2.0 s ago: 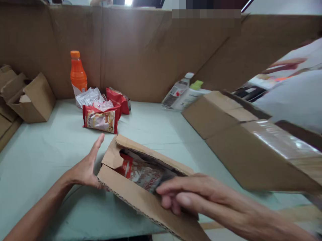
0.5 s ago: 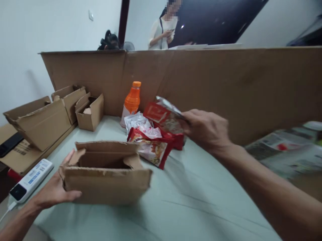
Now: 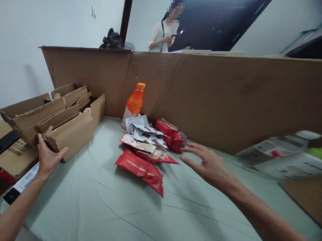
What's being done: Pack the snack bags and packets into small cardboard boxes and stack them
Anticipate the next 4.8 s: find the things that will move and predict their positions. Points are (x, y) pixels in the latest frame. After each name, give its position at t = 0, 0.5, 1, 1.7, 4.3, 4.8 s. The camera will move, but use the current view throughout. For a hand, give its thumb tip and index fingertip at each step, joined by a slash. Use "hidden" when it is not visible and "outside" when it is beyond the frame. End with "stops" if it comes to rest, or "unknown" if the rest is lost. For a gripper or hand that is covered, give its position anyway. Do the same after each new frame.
small cardboard box: (70, 133) (104, 130) stops
small cardboard box: (306, 197) (306, 197) (306, 197) (306, 197) (306, 197) outside
red snack bag with picture: (141, 171) (139, 167) (151, 162) (159, 164) stops
left hand: (68, 144)/(41, 130) (101, 171)/(96, 153) (143, 184)/(149, 171) (145, 200)/(157, 184) (113, 127)/(88, 112) unknown
right hand: (182, 154)/(178, 150) (160, 190)/(153, 168) (170, 171)/(171, 167) unknown

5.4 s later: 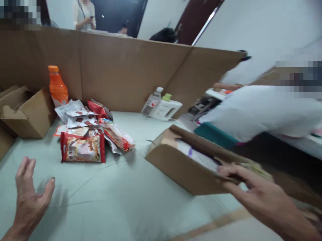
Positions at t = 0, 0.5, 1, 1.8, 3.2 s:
small cardboard box: (194, 163) (239, 237) outside outside (68, 230)
purple tissue pack: (205, 161) (205, 161) (183, 230) hidden (150, 156)
purple tissue pack: (183, 149) (183, 149) (183, 149) (183, 149) (147, 179)
left hand: (54, 177)/(34, 156) (162, 236)/(151, 156) outside/(121, 169) outside/(48, 191) outside/(22, 193)
right hand: (223, 175)/(221, 177) outside outside/(176, 214) unknown

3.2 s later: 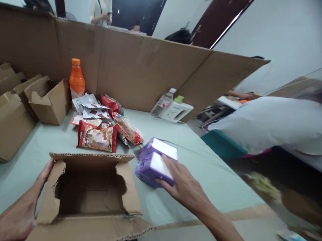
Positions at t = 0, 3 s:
small cardboard box: (91, 194) (85, 221)
left hand: (53, 209)/(48, 163) (67, 218)/(54, 158)
right hand: (166, 175)/(165, 156) (132, 171)/(137, 187)

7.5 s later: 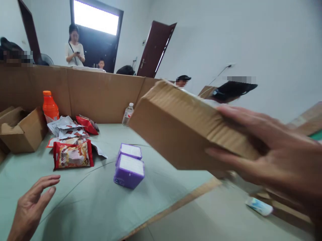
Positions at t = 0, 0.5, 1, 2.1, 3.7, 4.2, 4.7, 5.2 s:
small cardboard box: (24, 131) (24, 131) (24, 131) (27, 136) hidden hidden (59, 197) (54, 191)
small cardboard box: (186, 131) (161, 141) (153, 131) (148, 133) stops
red snack bag with picture: (73, 155) (73, 155) (73, 155) (79, 163) (94, 158) stops
purple tissue pack: (130, 153) (130, 153) (130, 153) (130, 153) (130, 153) (130, 154) (96, 170) (44, 194)
left hand: (53, 189)/(58, 185) (72, 196)/(72, 191) unknown
right hand: (204, 143)/(210, 109) (164, 142)/(165, 137) (154, 125)/(159, 126) (86, 157)/(86, 155) (132, 152)/(128, 143) (131, 155)/(129, 148) unknown

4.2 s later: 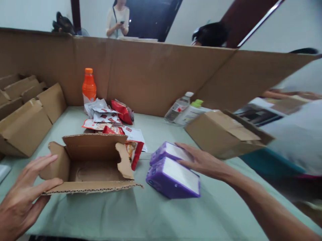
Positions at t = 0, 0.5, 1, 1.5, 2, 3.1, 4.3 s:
small cardboard box: hidden (84, 178) (80, 171) (89, 169) (92, 167) (92, 169) (93, 171)
purple tissue pack: (172, 153) (128, 160) (78, 167) stops
purple tissue pack: (174, 178) (174, 178) (174, 178) (170, 177) (181, 133) (110, 165) (104, 169)

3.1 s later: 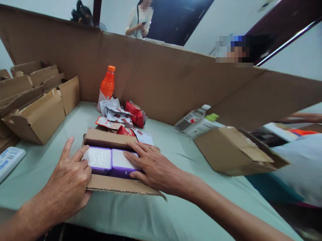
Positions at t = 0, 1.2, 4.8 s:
small cardboard box: (121, 164) (121, 165) (292, 197)
red snack bag with picture: (126, 133) (126, 133) (175, 169)
left hand: (85, 182)/(88, 179) (86, 161)/(88, 138) unknown
right hand: (130, 172)/(124, 154) (137, 170)/(133, 145) (184, 170)/(180, 168)

